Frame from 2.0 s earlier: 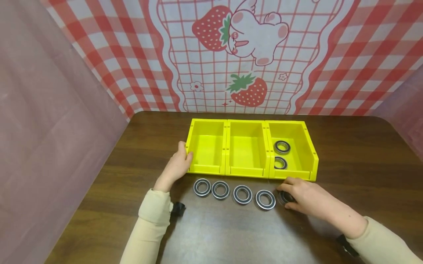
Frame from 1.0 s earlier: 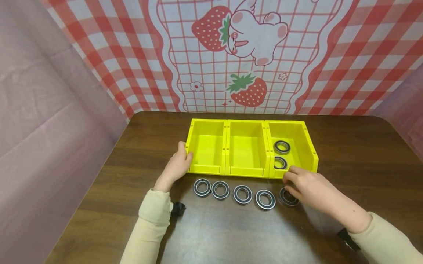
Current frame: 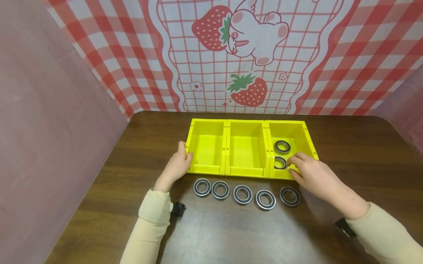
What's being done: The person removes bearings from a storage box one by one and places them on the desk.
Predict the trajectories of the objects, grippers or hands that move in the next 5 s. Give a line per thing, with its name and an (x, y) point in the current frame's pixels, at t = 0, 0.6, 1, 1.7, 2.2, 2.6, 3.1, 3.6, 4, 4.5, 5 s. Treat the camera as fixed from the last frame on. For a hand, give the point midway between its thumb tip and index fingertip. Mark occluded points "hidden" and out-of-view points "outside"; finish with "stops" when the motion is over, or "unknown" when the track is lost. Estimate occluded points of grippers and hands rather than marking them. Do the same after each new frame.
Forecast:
right hand: (290, 169) (286, 161) (282, 160) (278, 159) (277, 161) (278, 162) (279, 161) stops

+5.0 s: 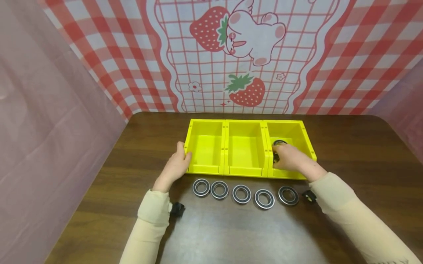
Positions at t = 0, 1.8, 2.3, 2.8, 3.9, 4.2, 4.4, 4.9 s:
black and silver ring bearing: (277, 158) (287, 166) (285, 177) (283, 188) (277, 207) (277, 211) (278, 212) (280, 216)
right hand: (275, 158) (284, 166) (282, 179) (280, 189) (276, 209) (275, 210) (276, 212) (278, 215)

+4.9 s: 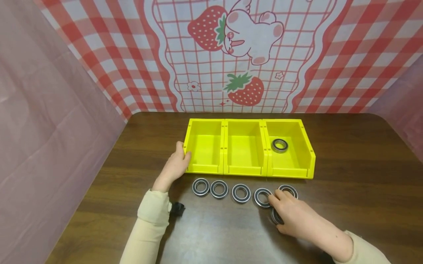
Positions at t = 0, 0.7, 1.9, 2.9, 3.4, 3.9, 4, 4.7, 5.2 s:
right hand: (277, 214) (277, 214) (278, 192) (280, 151) (279, 146) stops

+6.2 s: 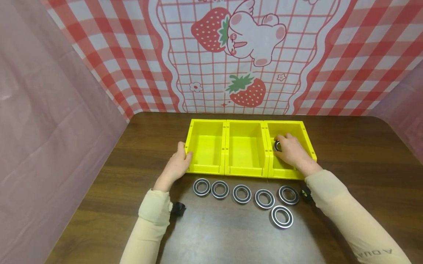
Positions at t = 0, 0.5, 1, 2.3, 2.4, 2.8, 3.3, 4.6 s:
black and silver ring bearing: (280, 145) (280, 148) (282, 149) (282, 157) (281, 160) (276, 168) (268, 185) hidden
right hand: (279, 145) (280, 148) (282, 148) (280, 156) (278, 158) (273, 167) (264, 185) unknown

